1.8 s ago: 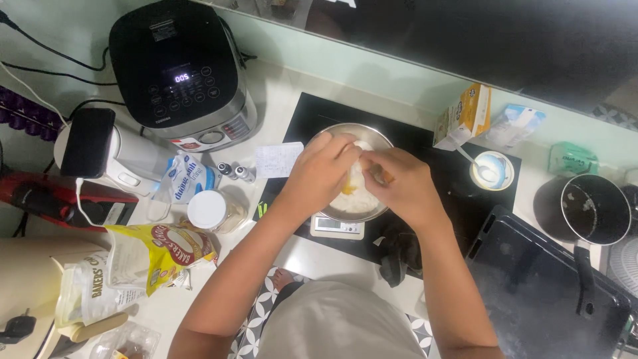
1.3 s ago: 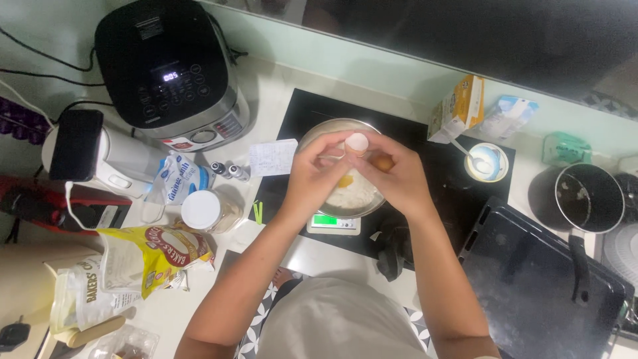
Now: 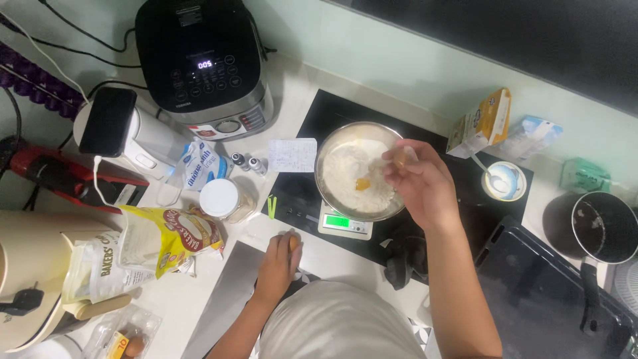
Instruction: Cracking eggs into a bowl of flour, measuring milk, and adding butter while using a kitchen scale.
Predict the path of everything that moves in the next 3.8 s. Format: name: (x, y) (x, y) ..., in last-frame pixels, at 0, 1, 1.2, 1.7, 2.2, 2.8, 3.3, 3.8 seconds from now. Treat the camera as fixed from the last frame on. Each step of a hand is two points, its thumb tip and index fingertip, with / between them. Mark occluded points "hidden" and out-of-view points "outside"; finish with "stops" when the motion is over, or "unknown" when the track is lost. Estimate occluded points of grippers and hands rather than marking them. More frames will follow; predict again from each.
brown egg: (403, 157) (412, 172) (408, 173) (408, 173) (397, 174) (401, 177) (413, 169) (405, 171)
brown egg: (293, 242) (372, 160) (373, 160) (377, 156) (373, 157) (383, 158) (377, 150) (377, 155)
left hand: (299, 249)/(291, 233) (366, 174)/(375, 155) (376, 173)/(376, 153) (379, 171)/(381, 148) (373, 169)/(378, 149) (361, 169)/(376, 151) (375, 162)/(374, 138) (380, 167)/(373, 142)
right hand: (411, 163)/(400, 145) (379, 173)/(381, 150) (381, 174)/(384, 152) (381, 170)/(387, 146) (378, 171)/(382, 145) (388, 173)/(387, 152) (391, 167)/(394, 149) (427, 138)/(388, 146)

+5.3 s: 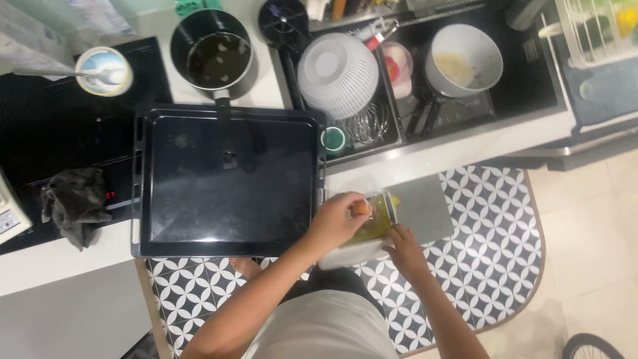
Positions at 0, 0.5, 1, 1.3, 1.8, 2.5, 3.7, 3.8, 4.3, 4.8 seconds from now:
dark grey cloth: (76, 203) (76, 203) (111, 218) (102, 265) (44, 243) (24, 172) (49, 184) stops
white trash bin lid: (355, 253) (353, 230) hidden hidden hidden hidden hidden hidden hidden hidden
left hand: (369, 216)/(366, 198) (267, 234)/(265, 216) (54, 229)/(50, 216) (8, 302)/(15, 293) outside outside outside outside outside outside
right hand: (385, 249)/(386, 233) (378, 201)/(381, 190) (67, 244)/(57, 217) (77, 245)/(90, 244) outside outside outside outside outside outside

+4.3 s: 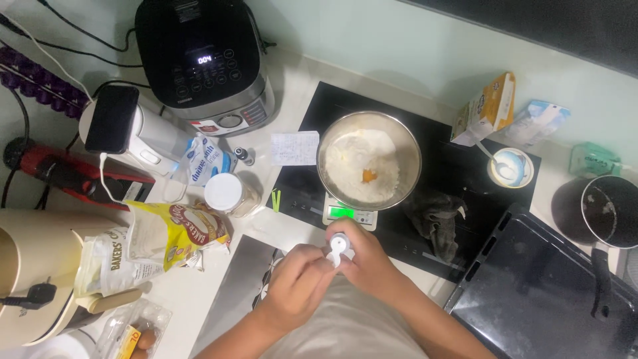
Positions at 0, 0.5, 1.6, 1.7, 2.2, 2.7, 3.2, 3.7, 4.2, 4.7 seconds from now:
small grey flip-cap bottle: (339, 248) (331, 227) (303, 214) (296, 211) (268, 173) (251, 164) stops
small dark flip-cap bottle: (244, 156) (244, 156) (244, 156) (244, 156) (232, 151) (216, 146) (277, 190) (369, 210) (383, 214) (373, 214)
left hand: (335, 268)/(332, 260) (337, 245)/(324, 227) (301, 229)/(284, 180) (294, 230)/(277, 181) (244, 171)/(230, 139) (220, 149)/(212, 140) (266, 196)/(264, 179) (353, 206)/(376, 189) (380, 215)/(381, 197) (385, 231)/(366, 207)
right hand: (331, 257)/(331, 238) (335, 259)/(339, 207) (316, 245)/(320, 207) (297, 237)/(295, 197) (262, 186)/(264, 165) (255, 172)/(250, 151) (279, 203)/(281, 184) (352, 217)/(351, 192) (363, 215)/(383, 211) (356, 219)/(365, 203)

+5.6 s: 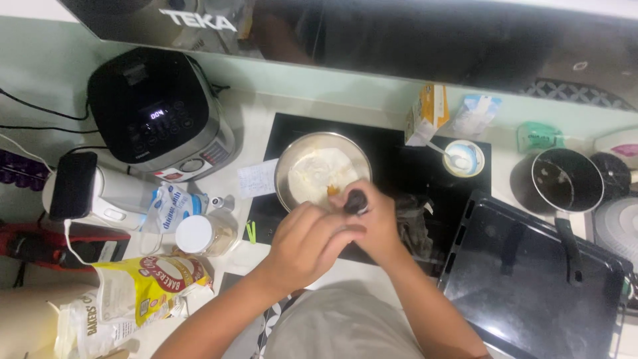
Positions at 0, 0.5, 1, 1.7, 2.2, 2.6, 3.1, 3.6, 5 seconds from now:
small dark flip-cap bottle: (356, 202) (425, 223) (445, 225) (418, 211) (391, 177) (394, 180) stops
left hand: (352, 233)/(347, 227) (341, 272)/(332, 264) (351, 274)/(336, 265) (424, 218)/(421, 203) (400, 181)/(394, 170) (401, 187)/(391, 173) (408, 235)/(399, 226) (609, 340)/(603, 334) unknown
right hand: (336, 210)/(346, 199) (408, 225)/(416, 216) (429, 225)/(437, 210) (417, 222)/(425, 188) (445, 173)/(484, 146) (459, 199)/(498, 175) outside outside unknown

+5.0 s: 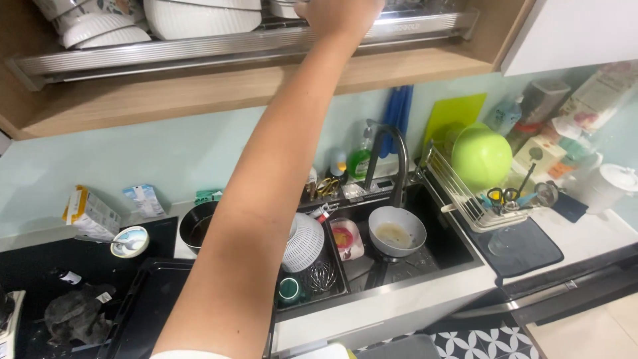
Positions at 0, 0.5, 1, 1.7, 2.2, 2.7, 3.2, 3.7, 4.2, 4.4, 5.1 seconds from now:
blue and white milk bowl: (130, 242) (130, 242) (130, 242) (126, 254) (120, 275) (80, 271) (111, 261) (106, 261) (86, 265) (84, 266) (126, 246)
metal spoon: (112, 241) (112, 241) (112, 241) (112, 241) (92, 258) (67, 279) (46, 287) (44, 293) (65, 273) (73, 277) (48, 298)
small white bowl: hidden hidden outside (81, 292) (75, 294) stops
left hand: (378, 4)/(362, 1) (267, 233)/(281, 212) outside (100, 300)/(101, 297) (104, 273)/(109, 274) (55, 277)/(68, 279) (34, 287)/(48, 288) (33, 295)/(45, 294) (55, 271)/(68, 273) (60, 276)/(71, 277) (34, 303)/(49, 302)

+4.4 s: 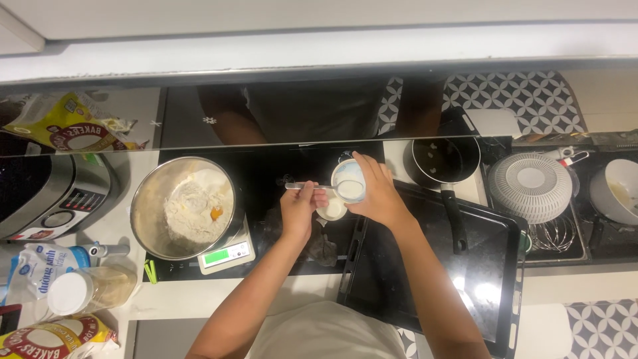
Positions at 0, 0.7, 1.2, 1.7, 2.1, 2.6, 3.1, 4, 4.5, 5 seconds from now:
small dark flip-cap bottle: (286, 182) (286, 182) (286, 182) (286, 182) (286, 182) (286, 182) (286, 182) (261, 192) (218, 218) (254, 212)
steel mixing bowl of flour: (183, 208) (183, 208) (183, 208) (183, 206) (182, 155) (176, 140) stops
blue and white milk bowl: (350, 182) (358, 157) (355, 155) stops
metal spoon: (324, 186) (310, 208) (312, 216) (305, 218) (294, 220) (197, 246) (182, 236) (182, 236) (184, 237) (163, 232)
small white bowl: (331, 206) (331, 206) (331, 206) (320, 208) (308, 209) (203, 227) (185, 221) stops
left hand: (309, 183)/(316, 185) (297, 210)/(303, 209) (309, 235)/(307, 223) (169, 242)/(168, 236) (158, 188)/(164, 180) (159, 164)/(162, 160) (173, 279)/(179, 270) (237, 286)/(226, 255) (179, 248)/(174, 241) (155, 247)/(157, 239)
right hand: (349, 207)/(354, 154) (352, 179)/(368, 136) (347, 175)/(363, 134) (321, 232)/(318, 185) (303, 227)/(310, 180) (211, 245)/(207, 203) (205, 231)/(201, 189) (252, 199)/(255, 186) (207, 233)/(211, 212) (238, 224)/(243, 211)

